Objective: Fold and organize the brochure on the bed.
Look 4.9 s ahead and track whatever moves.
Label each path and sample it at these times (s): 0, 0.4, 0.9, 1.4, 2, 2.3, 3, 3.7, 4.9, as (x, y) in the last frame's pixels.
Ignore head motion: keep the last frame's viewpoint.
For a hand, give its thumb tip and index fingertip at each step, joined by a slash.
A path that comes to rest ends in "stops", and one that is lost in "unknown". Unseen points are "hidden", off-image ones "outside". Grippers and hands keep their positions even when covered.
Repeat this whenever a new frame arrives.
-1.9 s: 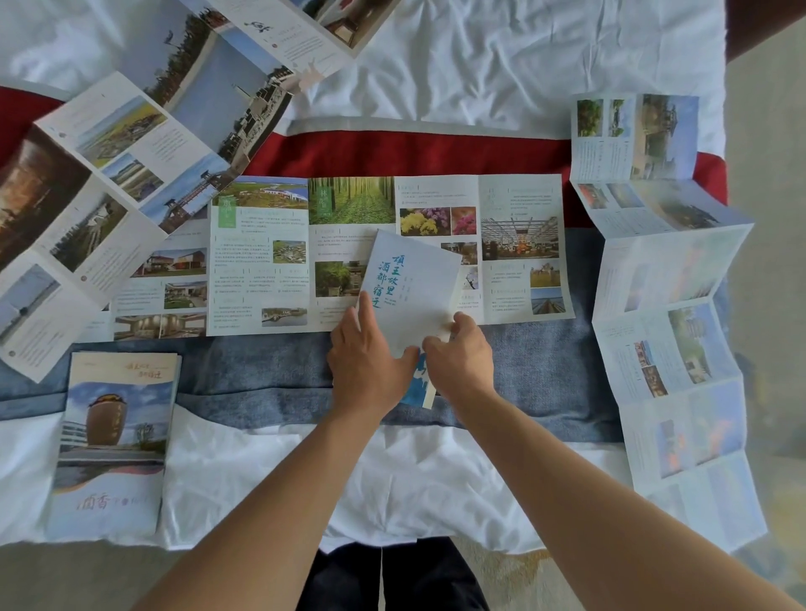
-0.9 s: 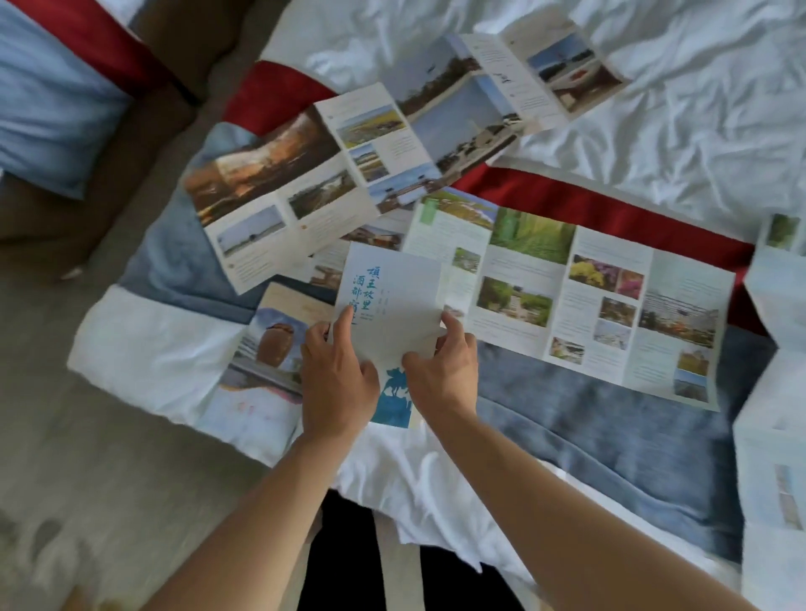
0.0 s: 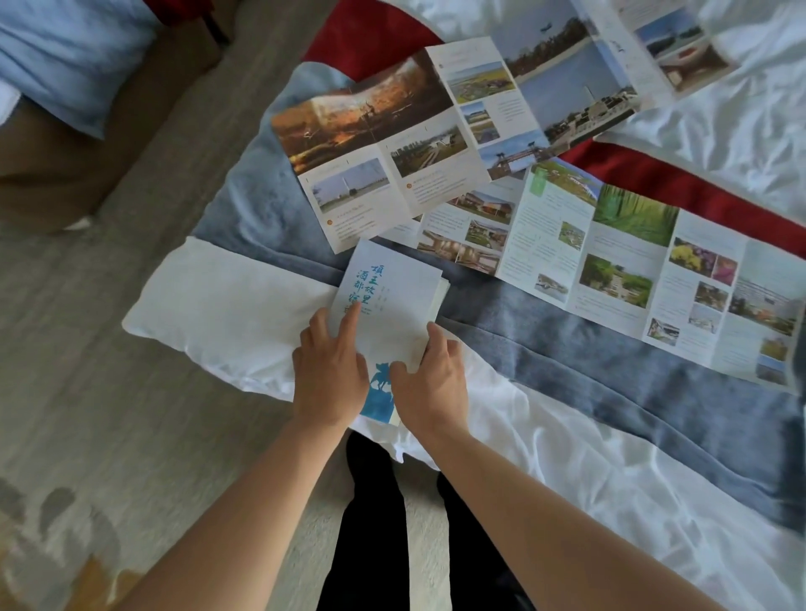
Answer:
light blue brochure with teal skyline cover: (383, 328) (387, 326) (385, 324) (385, 326) (359, 329) stops
brochure with blossom cover: (579, 252) (579, 252) (579, 252) (579, 252) (569, 259) (568, 254) (586, 247) (611, 251) (659, 272)
left hand: (352, 356)/(352, 306) (364, 360)/(368, 310) (376, 360)/(384, 298) (376, 363)/(379, 307) (511, 266)/(487, 246) (514, 255)/(533, 242) (536, 262)/(545, 251) (480, 254)/(429, 242) (615, 281)/(597, 254)
right hand: (398, 363)/(424, 323) (385, 368)/(405, 317) (389, 363)/(396, 301) (408, 347)/(408, 297) (555, 320)/(545, 284) (566, 310)/(560, 268) (561, 273)/(565, 244) (635, 294)/(625, 272) (713, 293)/(700, 272)

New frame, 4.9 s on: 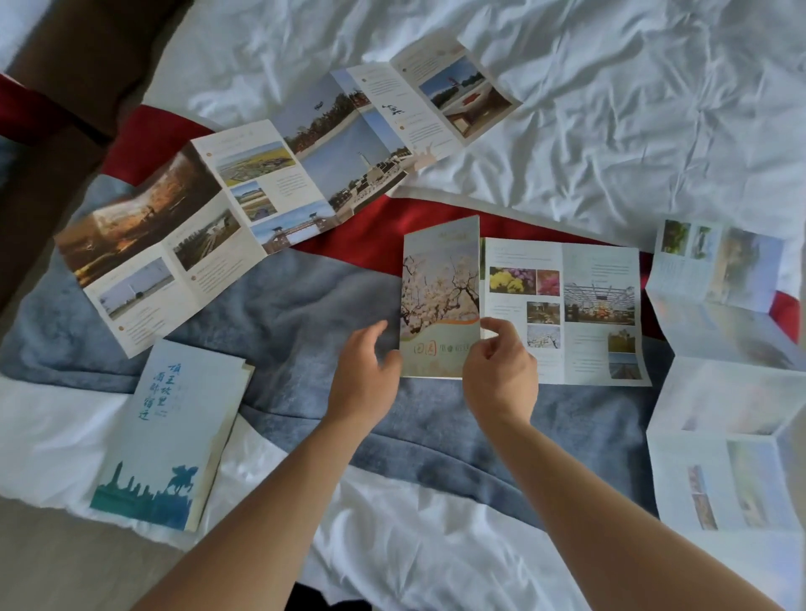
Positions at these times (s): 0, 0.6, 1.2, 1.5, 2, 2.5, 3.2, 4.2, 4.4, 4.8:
brochure with blossom cover: (504, 306) (531, 310) (524, 295) (542, 297) (552, 323) (460, 320) (216, 406) (205, 424) (210, 422) (212, 417)
left hand: (394, 347)/(384, 318) (453, 326)/(433, 294) (497, 301)/(468, 279) (531, 308)/(502, 275) (548, 330)/(539, 291) (432, 346)/(432, 304) (171, 459)/(157, 411) (175, 480)/(161, 422) (186, 482)/(168, 422) (191, 473)/(171, 420)
right hand: (491, 343)/(483, 321) (515, 330)/(568, 315) (558, 296)/(530, 303) (583, 314)/(608, 303) (587, 342)/(622, 297) (481, 349)/(484, 306) (200, 461)/(204, 418) (182, 457)/(188, 402) (184, 456)/(193, 399) (177, 453)/(184, 384)

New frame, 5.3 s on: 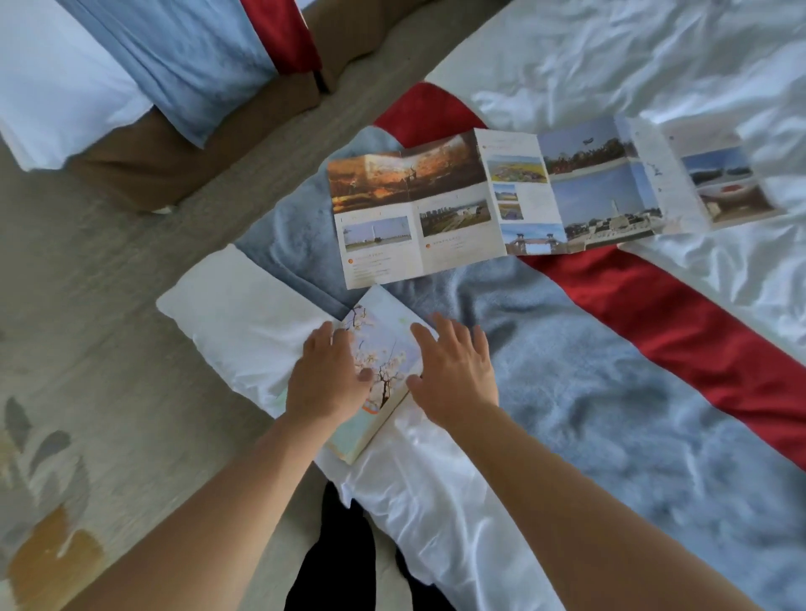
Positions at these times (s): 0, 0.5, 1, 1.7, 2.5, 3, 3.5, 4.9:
peach brochure with red picture cover: (535, 191) (530, 197) (534, 191) (573, 192) (610, 189) (617, 197) (624, 193) (601, 264)
left hand: (371, 363)/(350, 335) (376, 243)/(357, 222) (397, 162)/(386, 138) (473, 183)/(462, 164) (557, 202)/(539, 166) (566, 219)/(547, 184) (545, 205)/(562, 183) (573, 269)/(583, 226)
right hand: (416, 369)/(419, 321) (468, 253)/(503, 216) (477, 200)/(522, 176) (496, 215)/(547, 201) (601, 225)/(645, 197) (585, 226)/(647, 208) (603, 221)/(656, 210) (616, 287)/(642, 250)

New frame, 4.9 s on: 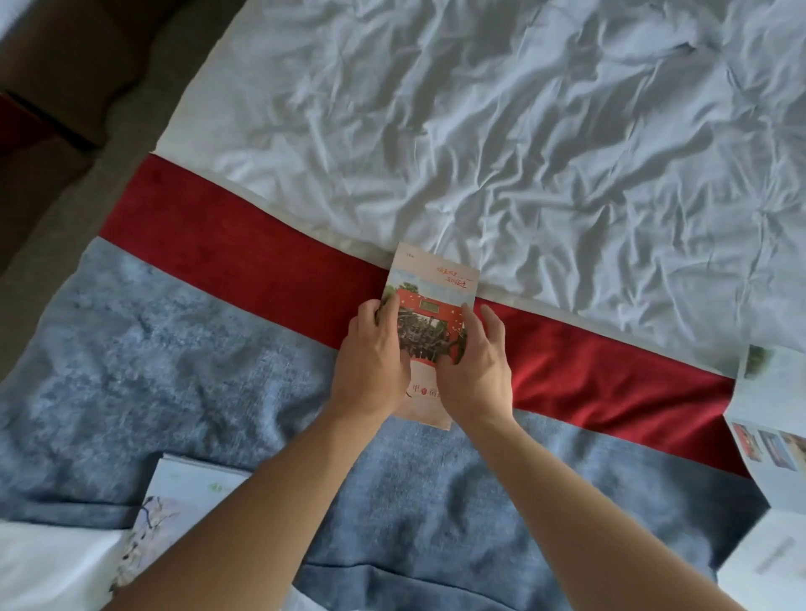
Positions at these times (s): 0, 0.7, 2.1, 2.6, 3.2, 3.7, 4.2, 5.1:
peach brochure with red picture cover: (426, 334) (339, 444) (230, 531) (236, 526) (170, 534) stops
brochure with horse statue cover: hidden hidden hidden hidden outside outside outside (729, 568)
left hand: (399, 349)/(394, 295) (274, 540)/(279, 477) outside/(167, 548) outside/(173, 539) (469, 570)/(457, 522) (722, 573)/(724, 517) (785, 534)/(788, 473) (683, 449)/(668, 416)
right hand: (449, 356)/(463, 302) (343, 547)/(326, 490) outside/(192, 534) (216, 580)/(215, 513) (488, 576)/(502, 525) (784, 607)/outside outside (765, 482)/(760, 476)

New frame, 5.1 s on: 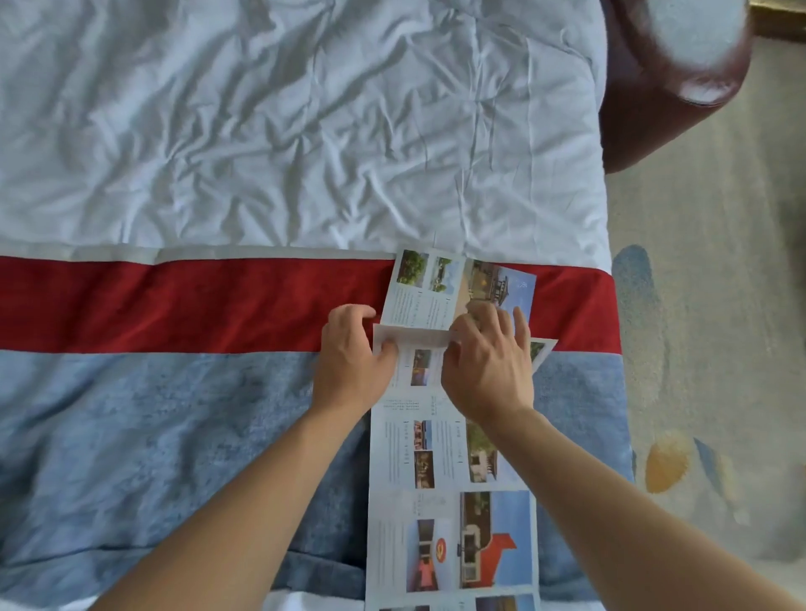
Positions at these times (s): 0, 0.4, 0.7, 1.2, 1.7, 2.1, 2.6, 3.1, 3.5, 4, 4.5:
brochure with horse statue cover: (453, 435) (446, 405) (445, 408) (431, 505) (433, 504) (433, 502) (426, 515) (418, 563) (410, 600) (409, 588) (330, 471)
left hand: (386, 337)/(371, 311) (404, 308)/(380, 270) (397, 295)/(398, 290) (362, 347)/(386, 357) (394, 414)/(391, 355) (427, 455)/(418, 354) (418, 470)/(422, 376) (405, 542)/(403, 451) outside/(396, 555) (363, 558)/(377, 540) (254, 493)/(260, 482)
right hand: (459, 342)/(461, 338) (463, 309)/(472, 300) (458, 301)/(477, 257) (459, 377)/(456, 375) (431, 421)/(452, 379) (441, 398)/(445, 365) (408, 448)/(433, 391) (389, 552)/(409, 474) outside/(404, 561) outside/(405, 561) (348, 496)/(383, 436)

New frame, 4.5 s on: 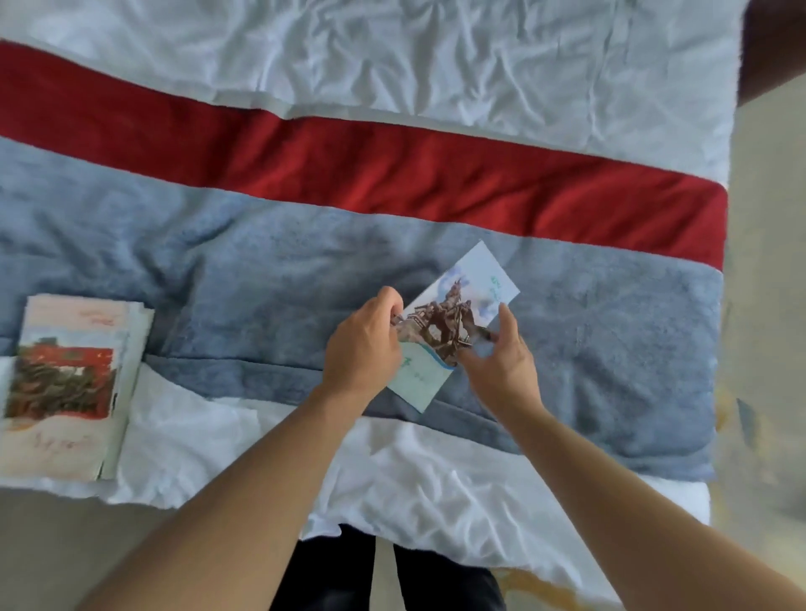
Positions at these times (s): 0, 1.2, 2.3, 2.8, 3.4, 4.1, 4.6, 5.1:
brochure with horse statue cover: (447, 325) (90, 366) (74, 386) (87, 383) (77, 386) (87, 372) (96, 376) (84, 377)
left hand: (384, 328)/(395, 316) (43, 402)/(21, 382) (89, 444)/(68, 373) (106, 451)/(76, 370) (62, 401)/(6, 361) (77, 396)/(35, 343) (65, 405)/(47, 354) (40, 393)/(17, 336)
right hand: (464, 346)/(498, 301) (115, 389)/(121, 324) (93, 420)/(84, 361) (100, 406)/(86, 335) (90, 395)/(126, 343) (109, 378)/(126, 296) (99, 391)/(136, 316) (98, 392)/(146, 316)

